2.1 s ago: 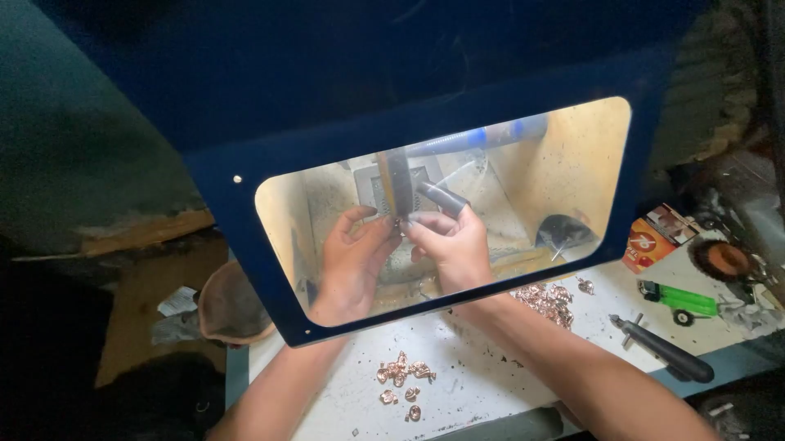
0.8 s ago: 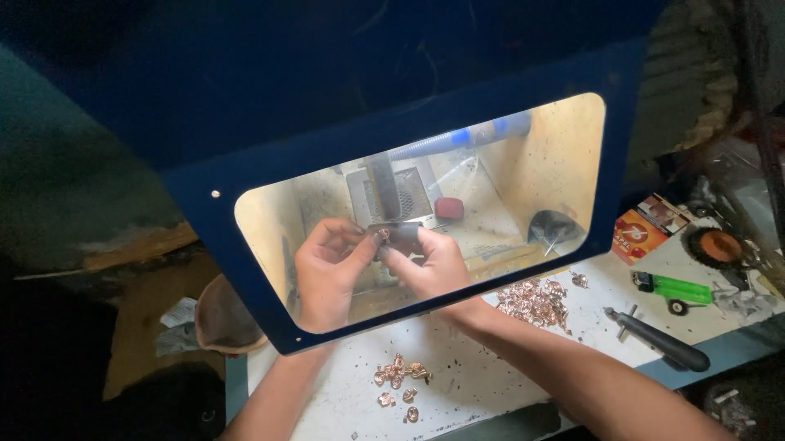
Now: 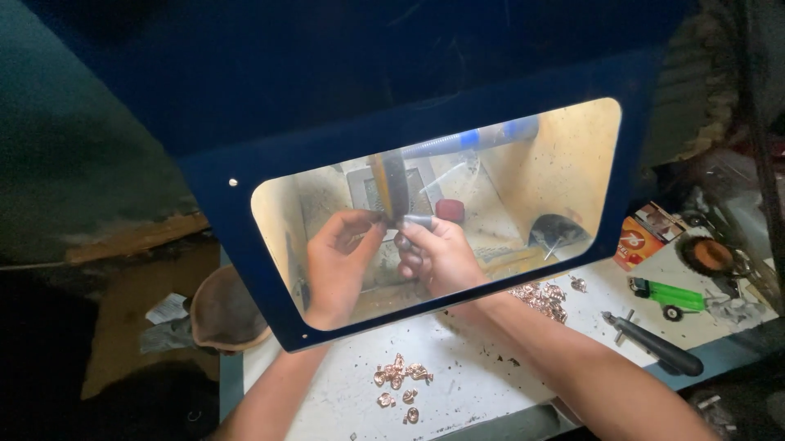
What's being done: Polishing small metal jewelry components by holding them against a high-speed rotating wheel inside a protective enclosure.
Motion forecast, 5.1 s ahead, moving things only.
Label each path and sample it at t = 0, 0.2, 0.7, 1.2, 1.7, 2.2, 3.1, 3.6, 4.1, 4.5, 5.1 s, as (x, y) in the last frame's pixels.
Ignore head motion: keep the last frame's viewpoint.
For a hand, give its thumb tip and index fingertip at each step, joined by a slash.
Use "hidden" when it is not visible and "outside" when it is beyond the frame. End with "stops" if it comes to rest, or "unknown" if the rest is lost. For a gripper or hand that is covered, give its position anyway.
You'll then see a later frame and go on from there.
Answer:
small rose-gold jewelry piece: (392, 223) (389, 223) (382, 222) (387, 236) (386, 237) (387, 244) (386, 244) (389, 228) (379, 222) (380, 221) (390, 249)
left hand: (382, 224)/(377, 215) (378, 224)/(374, 213) (375, 234)/(368, 215) (380, 250)/(384, 227) (383, 248)/(384, 246) (383, 246)/(375, 245) (391, 238)/(391, 235) (386, 235)/(376, 218) (380, 229)/(369, 213) (382, 233)/(370, 215) (388, 259)/(384, 241)
right hand: (398, 224)/(396, 232) (396, 222)/(397, 230) (375, 232)/(385, 251) (382, 250)/(383, 263) (391, 241)/(398, 261) (390, 257)/(408, 267) (390, 250)/(387, 269) (386, 229)/(396, 249) (378, 222)/(390, 248) (378, 227)/(393, 254) (389, 260)/(404, 283)

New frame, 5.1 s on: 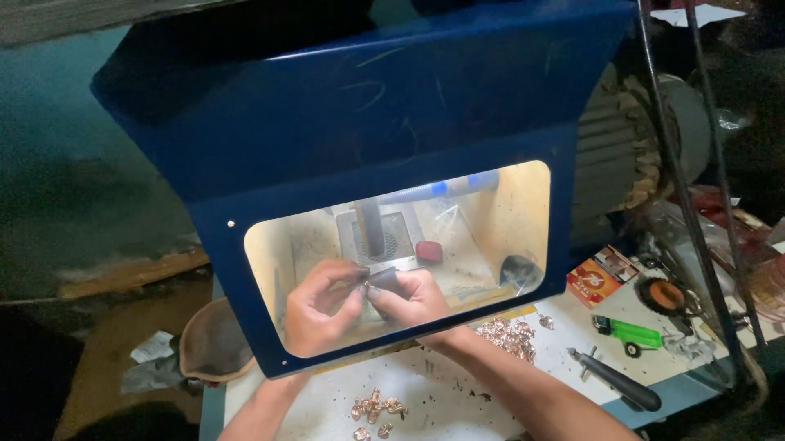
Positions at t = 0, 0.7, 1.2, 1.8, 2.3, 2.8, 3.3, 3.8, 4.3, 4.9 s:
small rose-gold jewelry piece: (367, 281) (367, 288) (371, 287) (374, 263) (370, 262) (366, 259) (366, 265) (446, 335) hidden hidden
left hand: (365, 290)/(362, 274) (363, 290)/(365, 287) (366, 286)/(366, 285) (364, 274)/(371, 263) (365, 271)/(366, 260) (361, 269)/(358, 252) (350, 265)/(352, 251) (338, 263)/(355, 261) stops
right hand: (366, 292)/(379, 313) (372, 299)/(392, 302) (376, 291)/(409, 307) (375, 259)/(388, 281) (369, 254)/(386, 281) (365, 251)/(386, 277) (375, 269)/(383, 285) (460, 344)/(462, 346) (411, 413)/(388, 369) (386, 412)/(412, 414)

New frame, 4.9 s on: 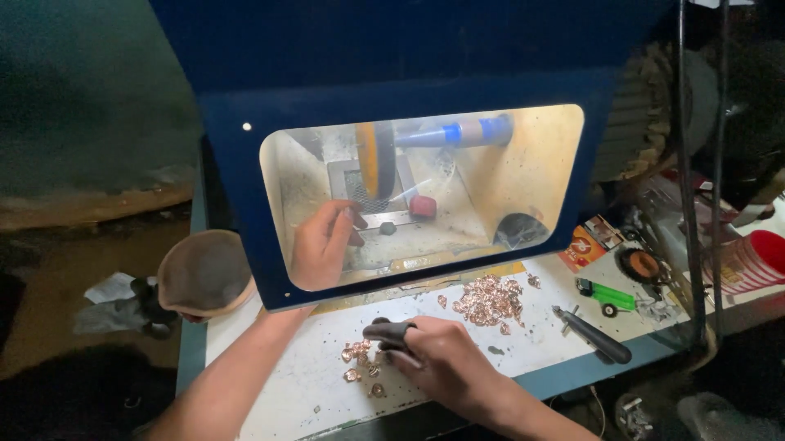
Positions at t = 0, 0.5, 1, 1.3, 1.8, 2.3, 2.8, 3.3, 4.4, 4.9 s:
small rose-gold jewelry piece: (380, 356) (366, 223) (377, 220) (380, 222) (383, 219) (381, 206) stops
left hand: (345, 211)/(362, 211) (352, 210)/(356, 202) (372, 229)/(374, 216) (373, 234)/(375, 217) (377, 234)/(377, 215) (371, 215)/(356, 204) (375, 204)/(347, 204) (376, 206)/(349, 206) (373, 208)/(351, 210) (373, 215)/(359, 211)
right hand: (385, 358)/(411, 361) (364, 230)/(363, 216) (376, 225)/(387, 202) (378, 225)/(389, 200) (383, 225)/(392, 193) (377, 215)/(391, 192) (382, 208)/(402, 173) (386, 204)/(408, 170) (380, 206)/(404, 176) (378, 211)/(400, 172)

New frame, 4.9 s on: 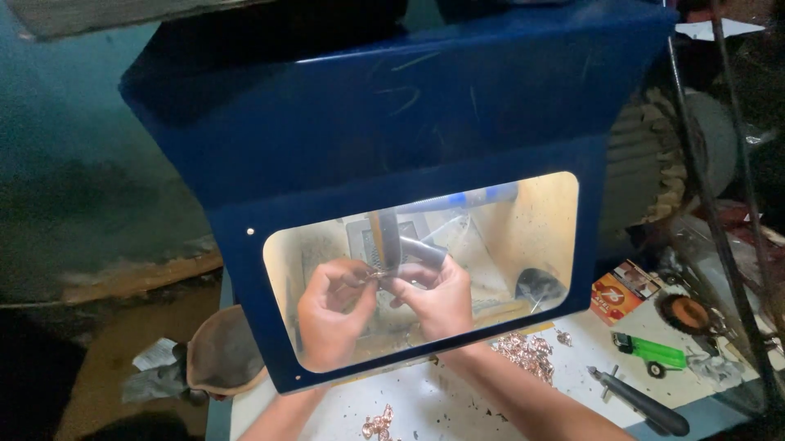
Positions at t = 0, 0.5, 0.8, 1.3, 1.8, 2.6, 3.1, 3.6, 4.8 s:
left hand: (375, 286)/(360, 284) (379, 278)/(357, 274) (381, 267)/(356, 268) (380, 268)/(361, 270) (378, 276)/(364, 274) (379, 278)/(366, 278) (378, 276)/(372, 276) (378, 277)/(371, 276) (380, 284)/(353, 256)
right hand: (380, 281)/(401, 239) (383, 275)/(401, 239) (382, 265)/(403, 236) (381, 265)/(405, 237) (376, 267)/(404, 240) (392, 271)/(411, 237) (385, 270)/(406, 237) (384, 272)/(403, 237) (387, 279)/(403, 245)

